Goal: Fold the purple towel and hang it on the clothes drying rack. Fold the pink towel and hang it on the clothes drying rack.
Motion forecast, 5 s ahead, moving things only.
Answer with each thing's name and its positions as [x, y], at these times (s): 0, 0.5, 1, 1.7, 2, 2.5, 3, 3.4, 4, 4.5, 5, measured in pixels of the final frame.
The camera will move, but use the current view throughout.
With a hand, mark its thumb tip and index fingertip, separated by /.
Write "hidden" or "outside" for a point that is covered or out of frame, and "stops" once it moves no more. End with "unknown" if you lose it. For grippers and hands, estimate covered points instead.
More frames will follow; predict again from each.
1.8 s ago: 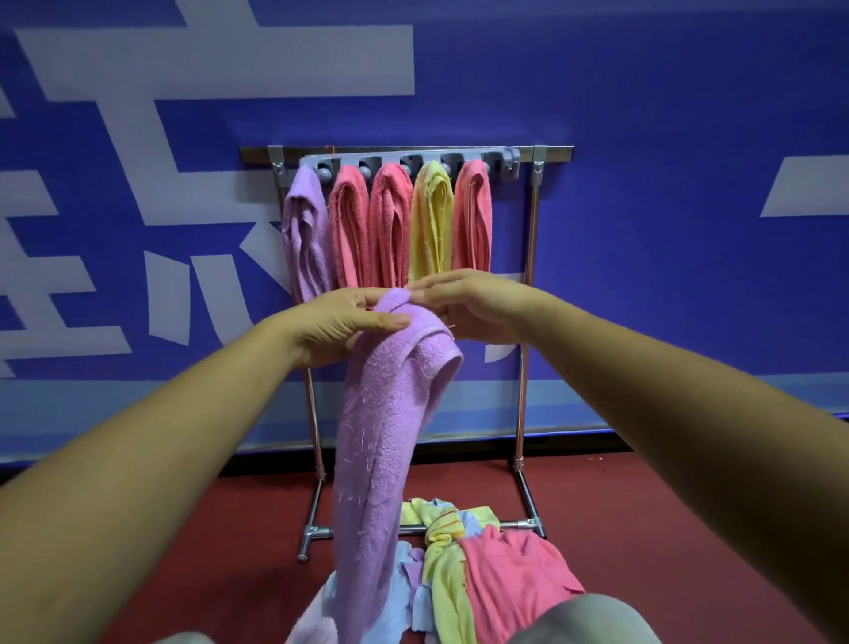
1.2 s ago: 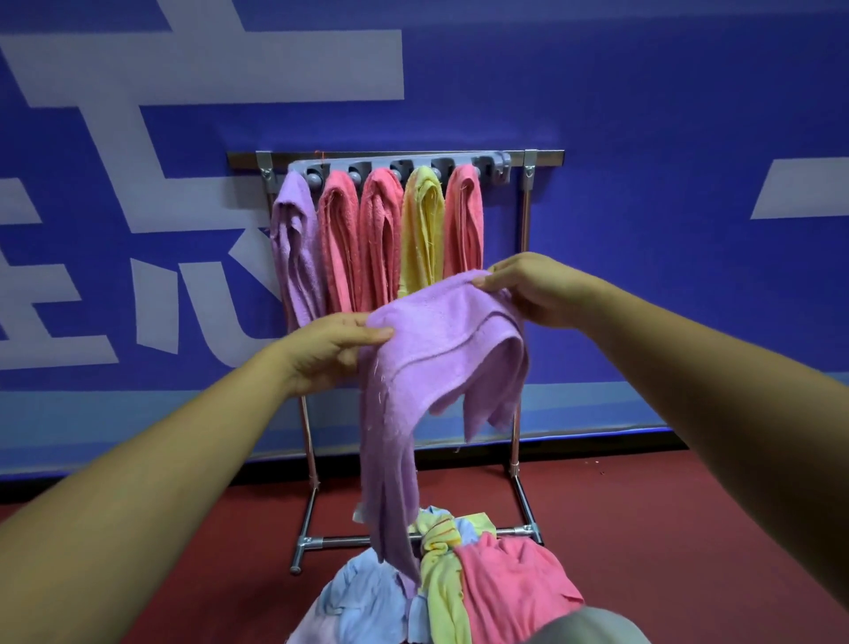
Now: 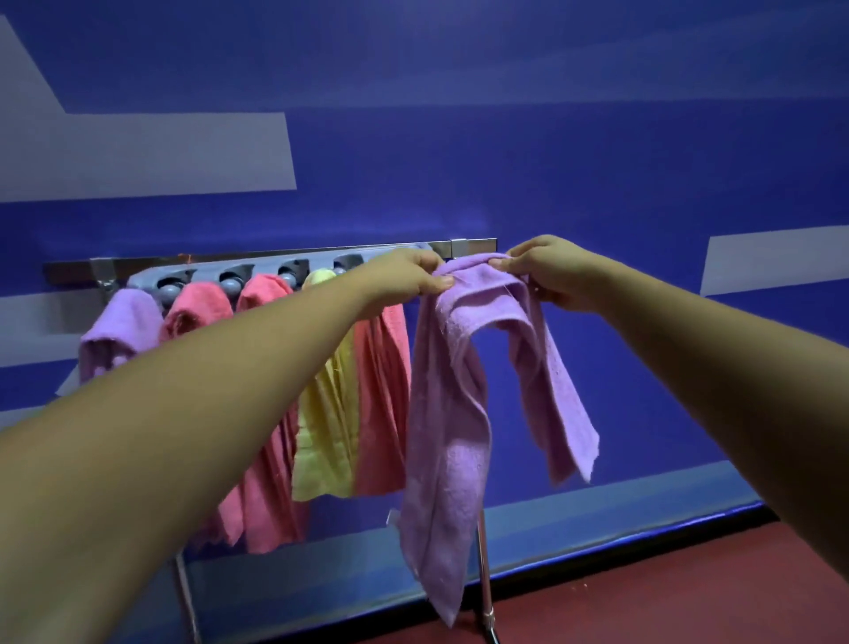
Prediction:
purple towel: [458, 372] [429, 352] [434, 366] [438, 367] [423, 432] stops
left hand: [459, 285]/[446, 292] [421, 254]/[408, 249] [427, 295]/[405, 295] [429, 294]/[419, 287] [393, 369]/[384, 361] [304, 637]/[295, 632] outside outside outside outside outside
right hand: [487, 269]/[502, 279] [454, 258]/[459, 258] [434, 286]/[434, 286] [454, 303]/[450, 312] [453, 360]/[463, 352] [379, 599]/[401, 573] outside outside outside outside outside

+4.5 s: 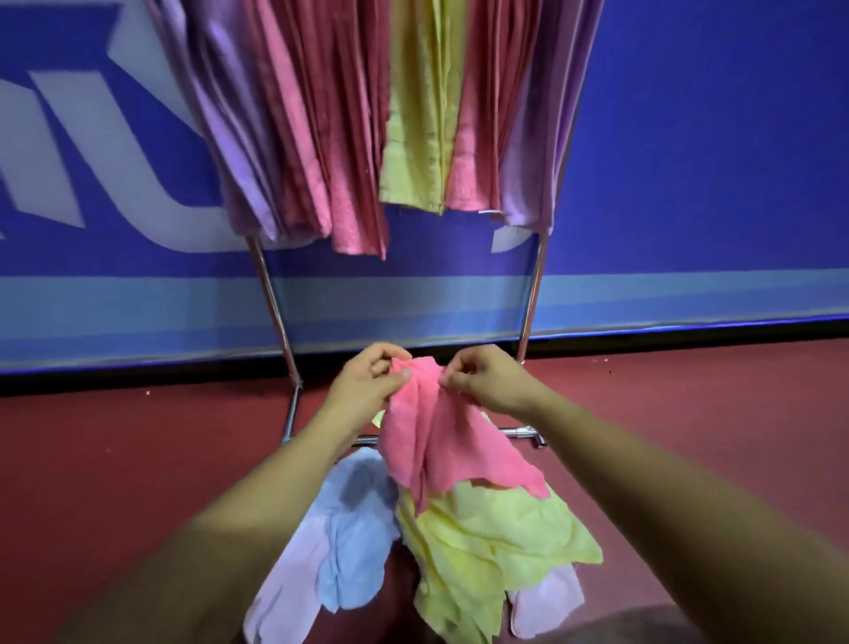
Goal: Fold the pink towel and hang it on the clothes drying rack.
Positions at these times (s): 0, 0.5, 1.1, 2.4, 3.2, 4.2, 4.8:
pink towel: [438, 436] [338, 506] [287, 499] [303, 520] [337, 478] [323, 517] [349, 479]
left hand: [406, 379]/[409, 362] [324, 384]/[320, 369] [300, 405]/[291, 374] [329, 419]/[320, 395] [286, 474]/[272, 473] [325, 394]/[321, 409] [340, 428]/[318, 442]
right hand: [443, 381]/[454, 390] [391, 391]/[384, 394] [324, 406]/[351, 405] [322, 390]/[333, 404] [427, 303]/[420, 326] [355, 379]/[340, 387] [370, 359]/[386, 366]

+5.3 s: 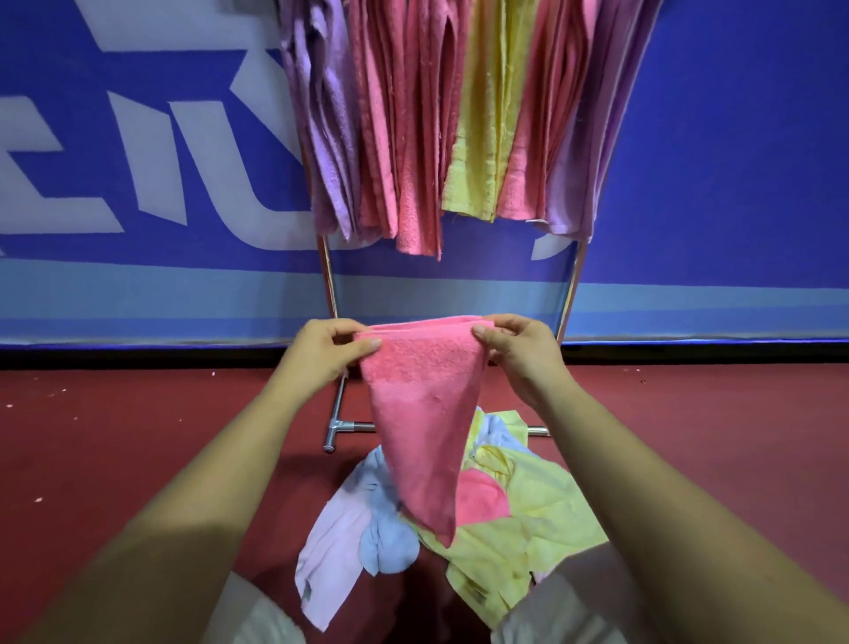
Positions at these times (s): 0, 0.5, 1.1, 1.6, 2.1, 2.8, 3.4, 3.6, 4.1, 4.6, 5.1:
pink towel: [427, 425] [482, 268] [449, 262] [498, 262] [472, 263] [458, 268] [472, 260] [451, 277] [448, 293] [432, 312] [448, 296]
left hand: [378, 343]/[377, 344] outside outside outside outside outside outside outside/[431, 15] outside outside [448, 250]/[443, 233]
right hand: [472, 332]/[474, 329] [554, 28]/[531, 27] outside outside outside outside outside outside/[520, 1] outside outside/[481, 4] outside

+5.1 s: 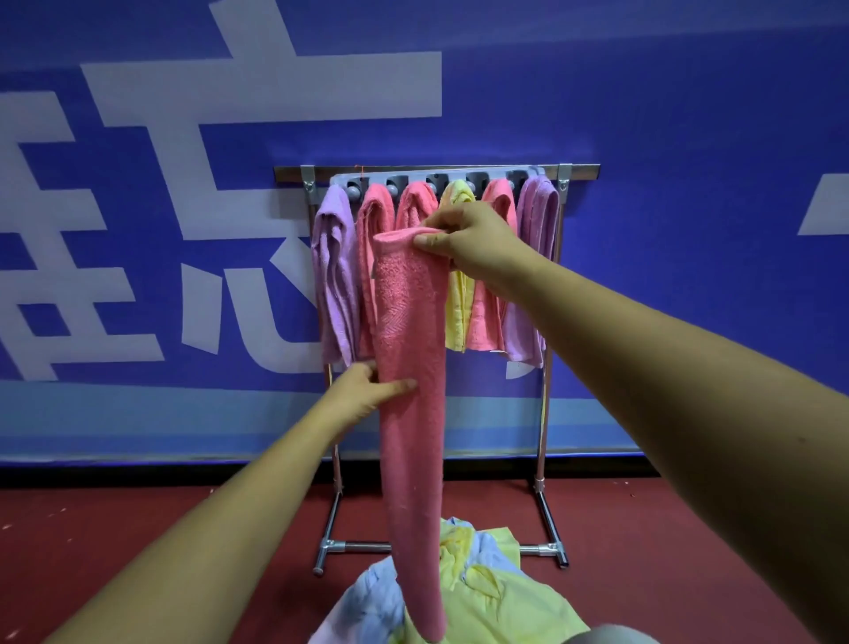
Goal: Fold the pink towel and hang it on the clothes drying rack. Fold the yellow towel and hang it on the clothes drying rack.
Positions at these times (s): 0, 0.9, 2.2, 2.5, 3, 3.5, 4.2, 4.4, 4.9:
pink towel: [413, 418] [362, 378] [342, 320] [313, 285] [360, 254] [364, 273] [357, 277] [320, 291] [359, 285]
left hand: [415, 385]/[413, 372] [368, 329]/[385, 319] [328, 257]/[325, 268] [302, 212]/[298, 216] [316, 176]/[317, 177] [325, 187]/[322, 190] [309, 257]/[320, 240] [305, 282]/[315, 270] [324, 389]/[323, 384]
right hand: [417, 237]/[414, 240] [468, 398]/[472, 397] [346, 241]/[349, 241] [332, 208]/[348, 220] [348, 170]/[352, 170] [350, 192]/[354, 198] [353, 263]/[353, 249] [359, 278]/[357, 261] [373, 368]/[381, 359]

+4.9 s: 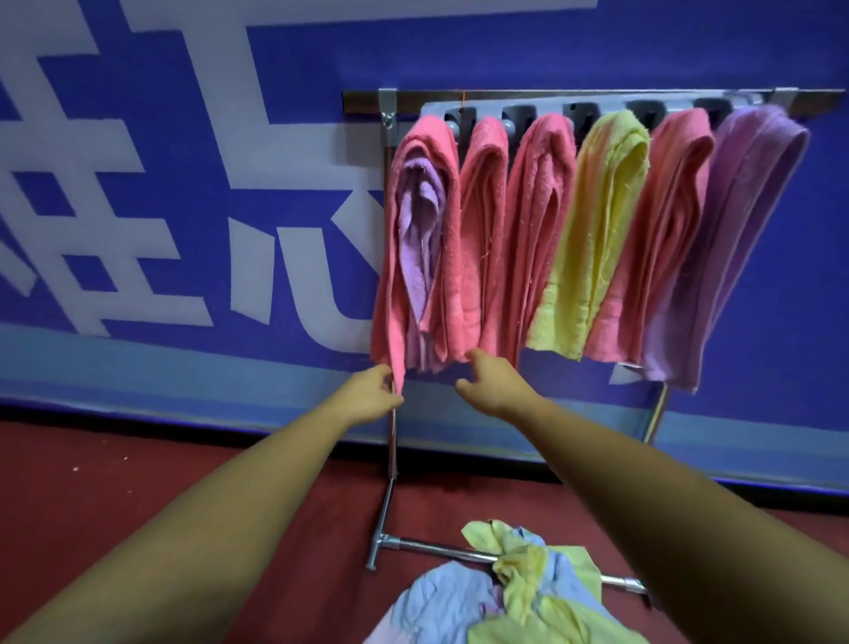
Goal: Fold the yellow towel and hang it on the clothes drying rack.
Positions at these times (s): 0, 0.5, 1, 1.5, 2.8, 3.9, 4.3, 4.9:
yellow towel: [537, 628] [537, 628] [537, 628] outside outside outside outside outside
left hand: [397, 401]/[395, 391] [450, 507]/[446, 499] [493, 580]/[482, 581] outside [466, 528]/[443, 516] [494, 552]/[487, 532] [473, 516]/[468, 506] [459, 459]/[454, 474]
right hand: [463, 381]/[470, 365] [524, 514]/[535, 506] [543, 600]/[551, 585] outside [504, 516]/[514, 513] [488, 522]/[491, 519] [507, 532]/[513, 542] [516, 604]/[543, 612]

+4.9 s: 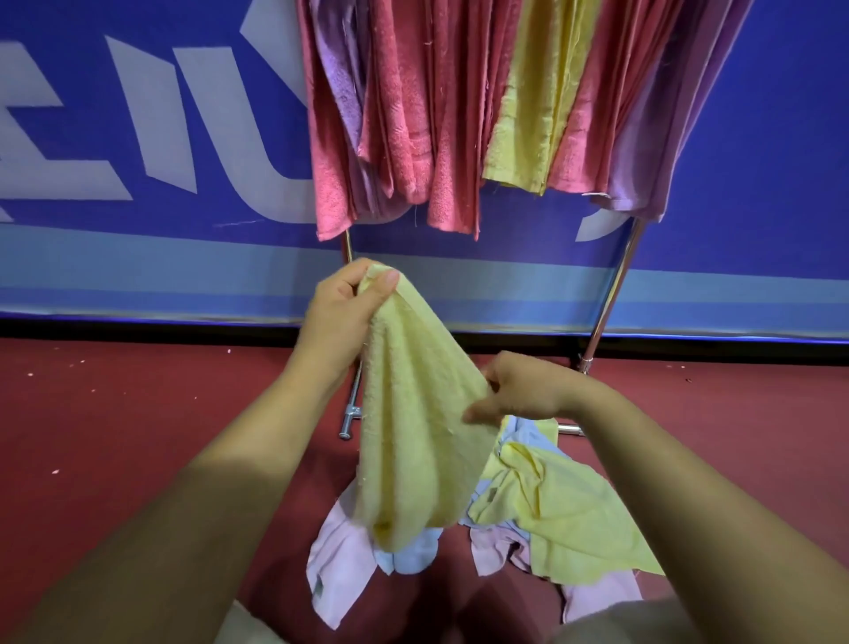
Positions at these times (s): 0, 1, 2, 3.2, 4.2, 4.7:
yellow towel: [414, 418] [430, 431] [411, 410] hidden hidden hidden
left hand: [396, 274]/[394, 295] [468, 382]/[457, 341] [381, 317]/[380, 313] outside outside outside
right hand: [463, 416]/[489, 419] [456, 332]/[461, 339] [492, 332]/[497, 337] outside outside outside

